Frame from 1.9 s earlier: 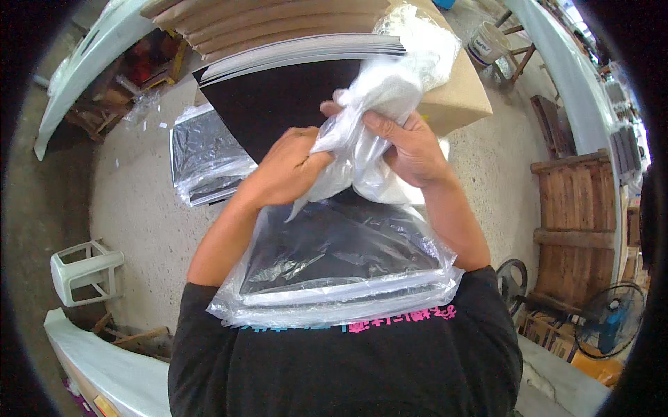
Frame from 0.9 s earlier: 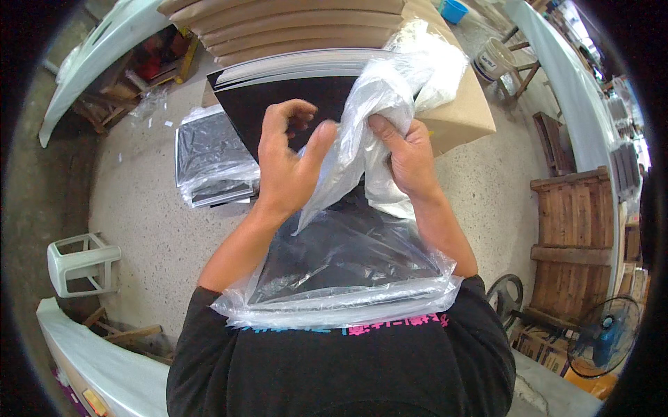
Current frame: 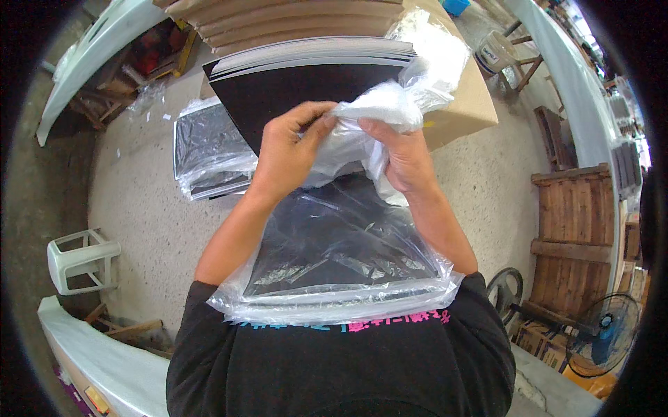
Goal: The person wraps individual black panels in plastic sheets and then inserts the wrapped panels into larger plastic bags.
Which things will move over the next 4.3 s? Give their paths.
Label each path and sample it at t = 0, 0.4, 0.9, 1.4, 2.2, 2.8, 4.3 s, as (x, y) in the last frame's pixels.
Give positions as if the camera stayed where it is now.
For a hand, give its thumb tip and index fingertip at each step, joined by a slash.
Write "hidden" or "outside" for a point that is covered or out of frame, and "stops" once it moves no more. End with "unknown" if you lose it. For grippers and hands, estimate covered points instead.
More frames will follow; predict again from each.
knotted bundle of clear plastic bags: (381, 117) (389, 115) (394, 125) (427, 161) (459, 134) (368, 181) (424, 147)
black and white panel: (292, 96) (292, 96) (292, 96) (292, 96) (305, 141) (332, 153) (346, 237)
clear plastic bag: hidden hidden hidden (325, 184) (323, 102) (331, 151) (346, 242)
left hand: (337, 116)/(333, 115) (338, 120)/(336, 124) (329, 111)/(332, 111) (300, 155)/(311, 161) (231, 123)/(223, 104) (252, 160)/(258, 158) (266, 192)/(274, 183)
right hand: (369, 118)/(367, 101) (370, 112)/(373, 99) (379, 125)/(367, 110) (425, 175)/(413, 153) (443, 103)/(451, 88) (404, 150)/(401, 140) (398, 170)/(395, 163)

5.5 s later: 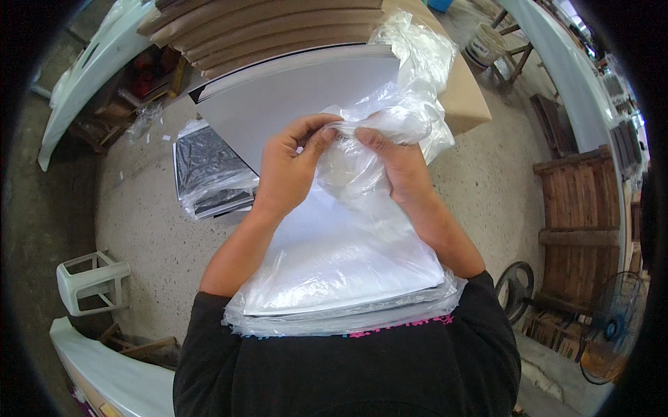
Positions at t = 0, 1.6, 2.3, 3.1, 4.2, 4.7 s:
knotted bundle of clear plastic bags: (402, 120) (443, 135) (451, 146) hidden (426, 179) (396, 158)
black and white panel: (292, 104) (292, 104) (292, 104) (339, 193) (345, 241) (336, 236)
clear plastic bag: hidden (394, 207) (317, 179) (340, 191) (349, 241) (338, 236)
left hand: (336, 132)/(338, 128) (349, 235)/(351, 225) (239, 219)/(251, 209) (264, 192)/(269, 194) (268, 195)/(269, 195) (272, 193)/(274, 189)
right hand: (366, 129)/(366, 113) (440, 176)/(426, 146) (422, 157)/(424, 142) (394, 197)/(390, 191) (385, 201)/(391, 195) (375, 164)/(385, 155)

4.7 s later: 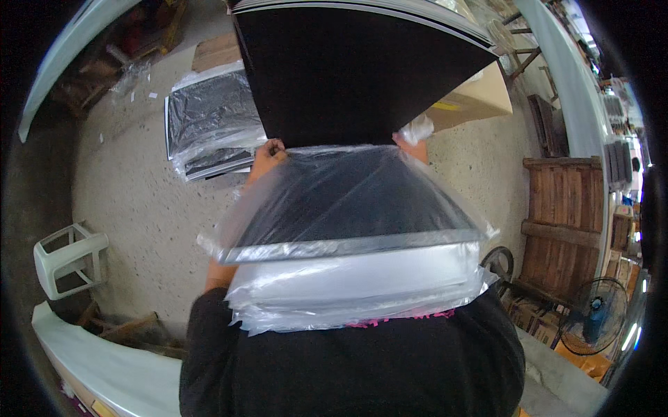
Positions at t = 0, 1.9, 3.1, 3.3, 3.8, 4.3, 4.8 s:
knotted bundle of clear plastic bags: (415, 130) (455, 104) (494, 152) (460, 147) (432, 148) (468, 82) (466, 86)
black and white panel: (350, 203) (387, 221) stops
black and white panel: (350, 78) (350, 78) (391, 122) (382, 106) (357, 198) (412, 226) (412, 226)
clear plastic bag: (350, 203) (388, 222) stops
clear plastic bag: hidden hidden (395, 141) (393, 101) (358, 199) (412, 226) (412, 226)
left hand: (283, 154)/(284, 149) (404, 117)/(392, 116) (287, 142)/(289, 128) (273, 94)/(277, 86) (274, 146)/(274, 145) (430, 79)/(420, 84) (421, 69)/(408, 76)
right hand: (394, 134)/(403, 127) (458, 99)/(451, 88) (480, 125)/(487, 123) (485, 131)/(475, 118) (422, 127)/(426, 119) (469, 69)/(432, 48) (449, 79)/(435, 62)

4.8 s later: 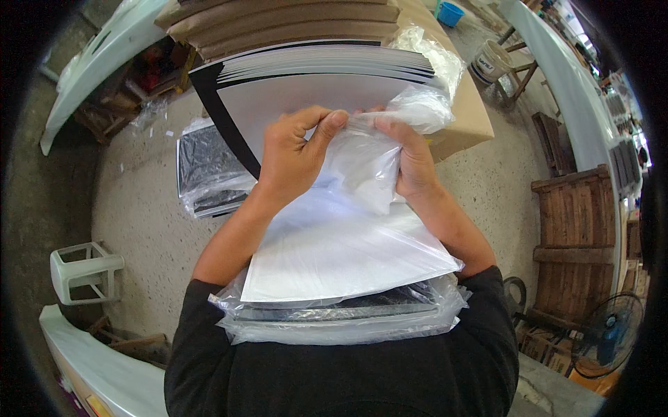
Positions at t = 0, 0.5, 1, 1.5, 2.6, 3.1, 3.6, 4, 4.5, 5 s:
knotted bundle of clear plastic bags: (402, 123) (452, 140) (443, 173) (460, 155) (390, 175) (407, 164) (377, 180) (410, 207) (452, 131) (392, 146)
black and white panel: (313, 104) (313, 104) (313, 104) (339, 146) (333, 247) (336, 223) (336, 243) (346, 181) (349, 234) (340, 271)
clear plastic bag: hidden (388, 203) (333, 176) (323, 137) (333, 247) (336, 223) (336, 243) (345, 186) (349, 239) (338, 274)
left hand: (344, 119)/(341, 126) (340, 191)/(340, 187) (249, 130)/(271, 143) (243, 131)/(240, 115) (265, 196)/(267, 196) (281, 197)/(278, 196) (282, 209)/(289, 198) (269, 196)/(265, 190) (335, 252)/(354, 229) (360, 161)/(351, 154)
right hand: (381, 120)/(374, 104) (447, 171)/(419, 160) (452, 182)/(413, 172) (446, 128)/(450, 108) (388, 194)/(387, 191) (394, 179)/(397, 173) (377, 203)/(376, 194) (423, 168)/(419, 159) (459, 111)/(419, 97) (384, 129)/(351, 107)

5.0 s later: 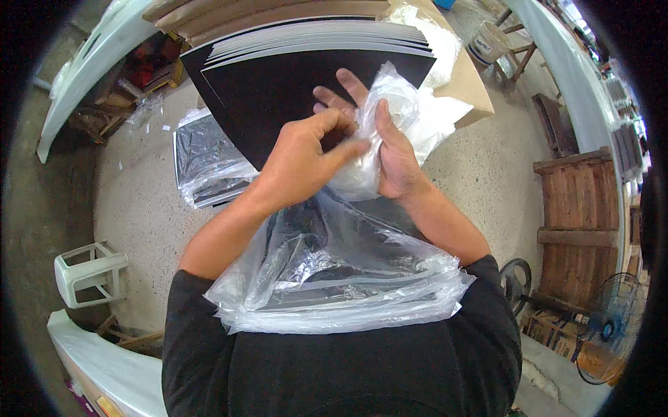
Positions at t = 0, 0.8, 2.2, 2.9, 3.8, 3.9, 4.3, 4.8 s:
knotted bundle of clear plastic bags: (388, 120) (378, 107) (460, 147) (470, 153) (475, 128) (474, 125) (407, 165) (402, 160)
black and white panel: (287, 99) (287, 99) (287, 99) (331, 150) (319, 127) (321, 119) (340, 213) (345, 214)
clear plastic bag: hidden hidden (355, 184) (332, 178) (320, 122) (322, 119) (341, 216) (345, 214)
left hand: (355, 136)/(346, 131) (328, 100)/(326, 105) (265, 158)/(278, 160) (243, 186)/(249, 174) (224, 146)/(234, 148) (195, 131)/(216, 118) (273, 201)/(282, 183) (292, 199)/(316, 186)
right hand: (378, 103)/(344, 84) (362, 103)/(356, 91) (446, 176)/(421, 151) (434, 159)/(437, 151) (481, 120)/(476, 110) (475, 113)/(471, 97) (397, 187)/(396, 168) (382, 187)/(373, 178)

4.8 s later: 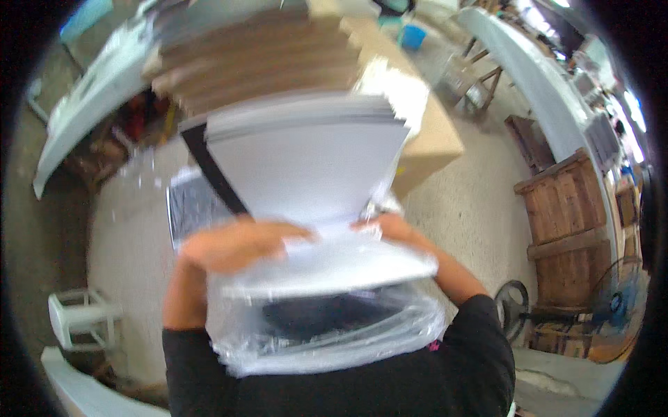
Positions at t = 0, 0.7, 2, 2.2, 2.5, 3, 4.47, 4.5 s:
knotted bundle of clear plastic bags: (378, 206) (419, 225) (366, 170) (363, 169) (360, 170) (372, 169) (413, 168) (418, 181)
black and white panel: (329, 266) hidden (326, 296) stops
black and white panel: (308, 172) (308, 172) (308, 172) (308, 172) (308, 172) (308, 172) (291, 188) (296, 190)
clear plastic bag: (329, 266) hidden (326, 301) stops
clear plastic bag: hidden hidden (326, 209) (325, 203) (325, 204) (329, 204) (286, 176) (295, 189)
left hand: (278, 258)/(298, 245) (320, 217)/(321, 193) (301, 173)/(307, 180) (302, 167)/(304, 174) (298, 166)/(300, 174) (312, 177)/(314, 177) (209, 183)/(202, 168) (215, 200)/(210, 184)
right hand: (362, 234)/(352, 227) (463, 267)/(428, 279) (354, 175)/(350, 159) (349, 164)/(346, 151) (354, 165)/(342, 158) (351, 169)/(349, 165) (403, 142)/(395, 119) (406, 155)/(400, 134)

